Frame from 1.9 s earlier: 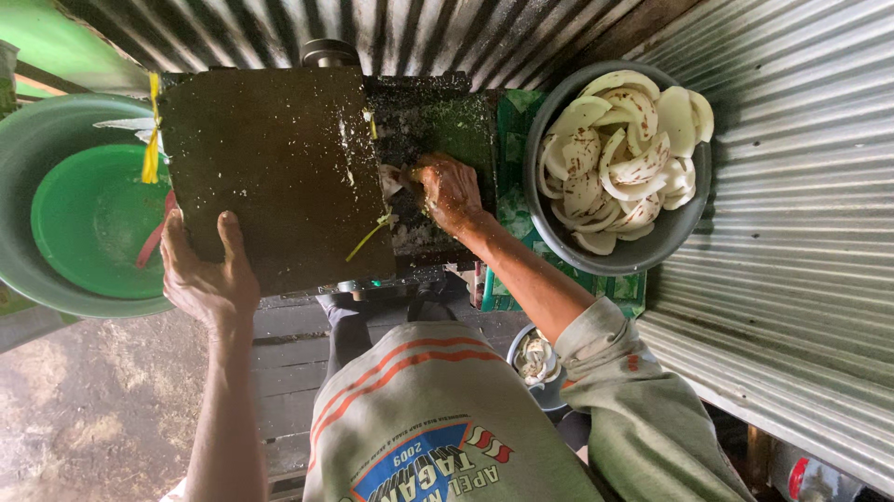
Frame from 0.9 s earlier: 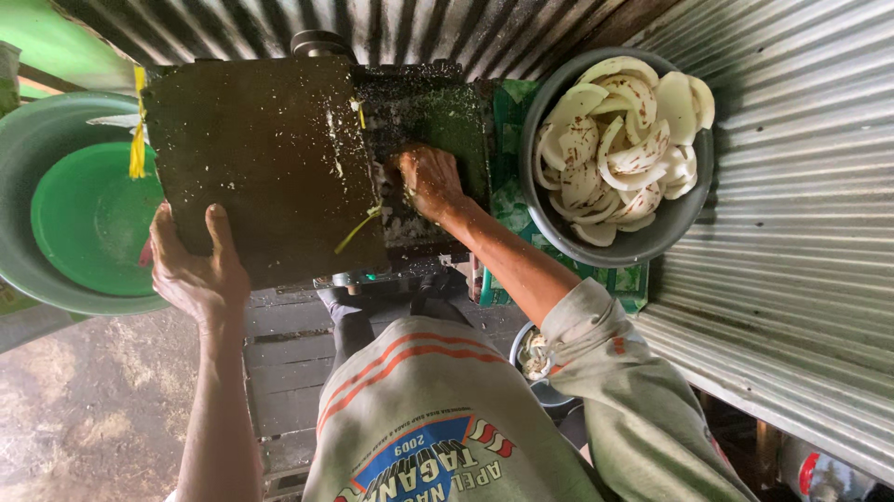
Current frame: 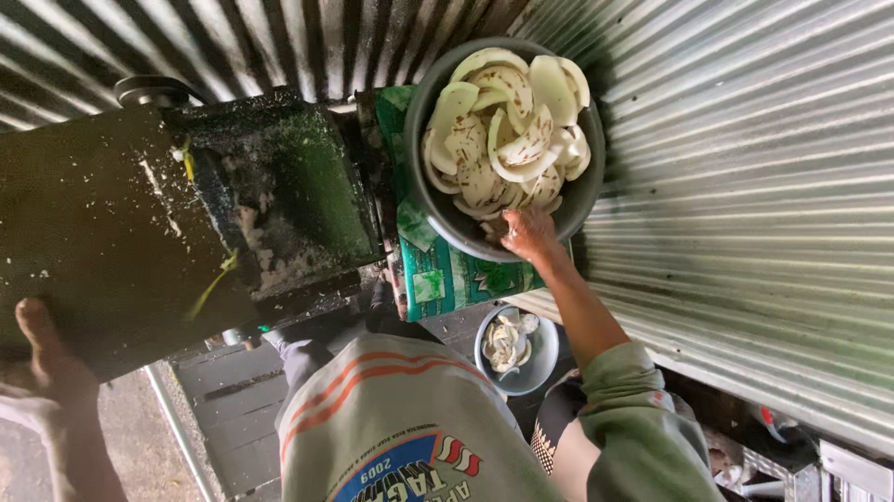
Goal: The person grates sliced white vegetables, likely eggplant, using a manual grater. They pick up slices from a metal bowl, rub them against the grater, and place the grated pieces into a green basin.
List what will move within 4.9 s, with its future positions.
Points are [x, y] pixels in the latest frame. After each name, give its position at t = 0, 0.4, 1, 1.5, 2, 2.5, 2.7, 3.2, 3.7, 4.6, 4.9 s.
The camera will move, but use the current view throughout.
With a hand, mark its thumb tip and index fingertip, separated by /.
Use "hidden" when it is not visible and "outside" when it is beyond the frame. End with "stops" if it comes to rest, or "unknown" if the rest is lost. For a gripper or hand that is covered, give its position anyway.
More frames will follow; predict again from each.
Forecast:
small stack of white coconut slices: [499, 227] [488, 220] [258, 221] [245, 226] [246, 219] [251, 218] [248, 219] [245, 218] [215, 226] [226, 226] [226, 226]
right hand: [501, 233]/[502, 217] [490, 209]/[479, 196] [291, 220]/[281, 182] [291, 233]/[269, 196] [287, 223]/[283, 211] [297, 218]/[294, 213] [283, 206]/[290, 209] [280, 202]/[287, 178] [239, 200]/[230, 210] [274, 212]/[269, 212] [273, 211]/[277, 212]

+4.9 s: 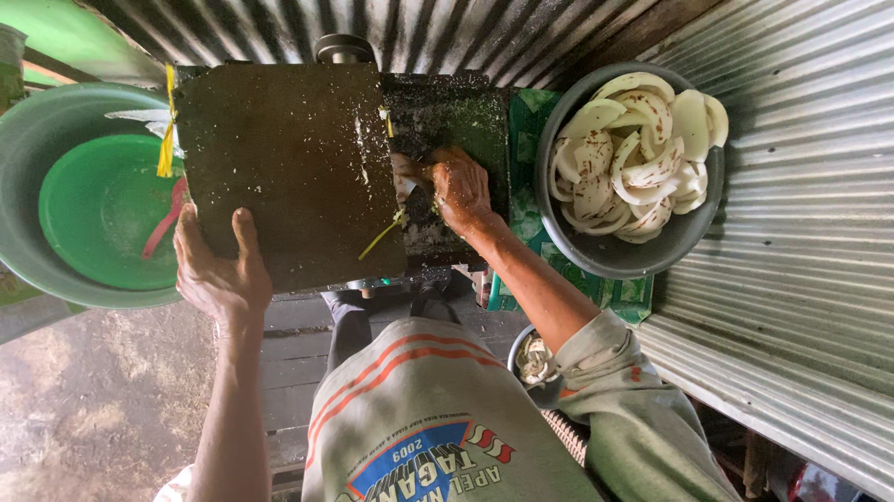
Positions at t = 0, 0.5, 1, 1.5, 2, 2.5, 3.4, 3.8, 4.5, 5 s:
large stack of speckled coconut slices: [652, 172] [652, 172] [652, 172] [652, 172] [652, 172] [652, 172] [658, 175] [616, 183] [456, 165] [428, 158]
left hand: [242, 211]/[188, 205] [241, 210]/[187, 203] [240, 209]/[186, 204] [241, 209]/[186, 203] [240, 204]/[187, 199] [229, 211]/[190, 201] [236, 216]/[194, 204] [220, 218]/[193, 206] [244, 209]/[192, 201] [247, 207]/[192, 199]
right hand: [437, 173]/[439, 175] [430, 163]/[423, 170] [413, 172]/[409, 164] [432, 163]/[421, 168] [428, 155]/[432, 169] [427, 145]/[428, 164] [637, 211]/[643, 196] [667, 183]/[655, 164] [467, 195]/[460, 116] [434, 186]/[425, 116]

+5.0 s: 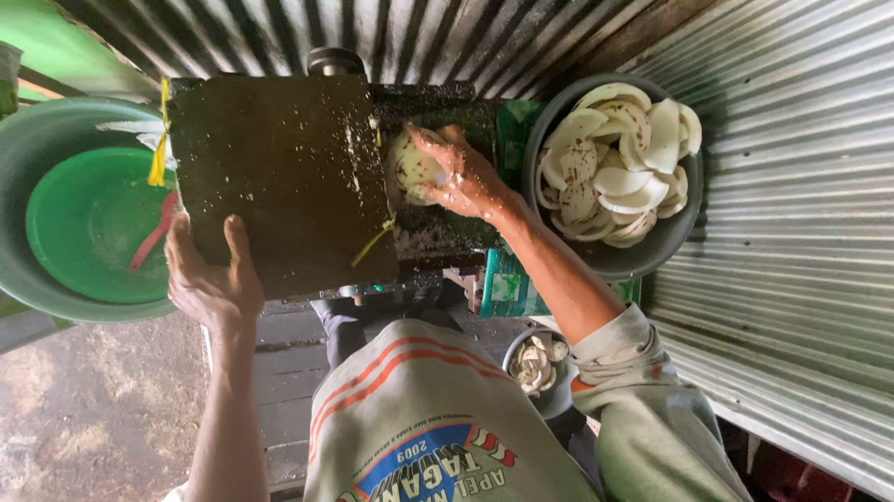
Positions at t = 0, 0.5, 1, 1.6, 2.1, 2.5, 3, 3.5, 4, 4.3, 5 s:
right hand: [424, 195]/[412, 126] [421, 196]/[421, 144] [419, 196]/[416, 150] [421, 196]/[415, 139] [420, 193]/[425, 158] [416, 199]/[414, 146] [408, 197]/[412, 145] [433, 203]/[432, 161] [431, 207]/[425, 169] [432, 211]/[425, 173] [437, 194]/[442, 147]

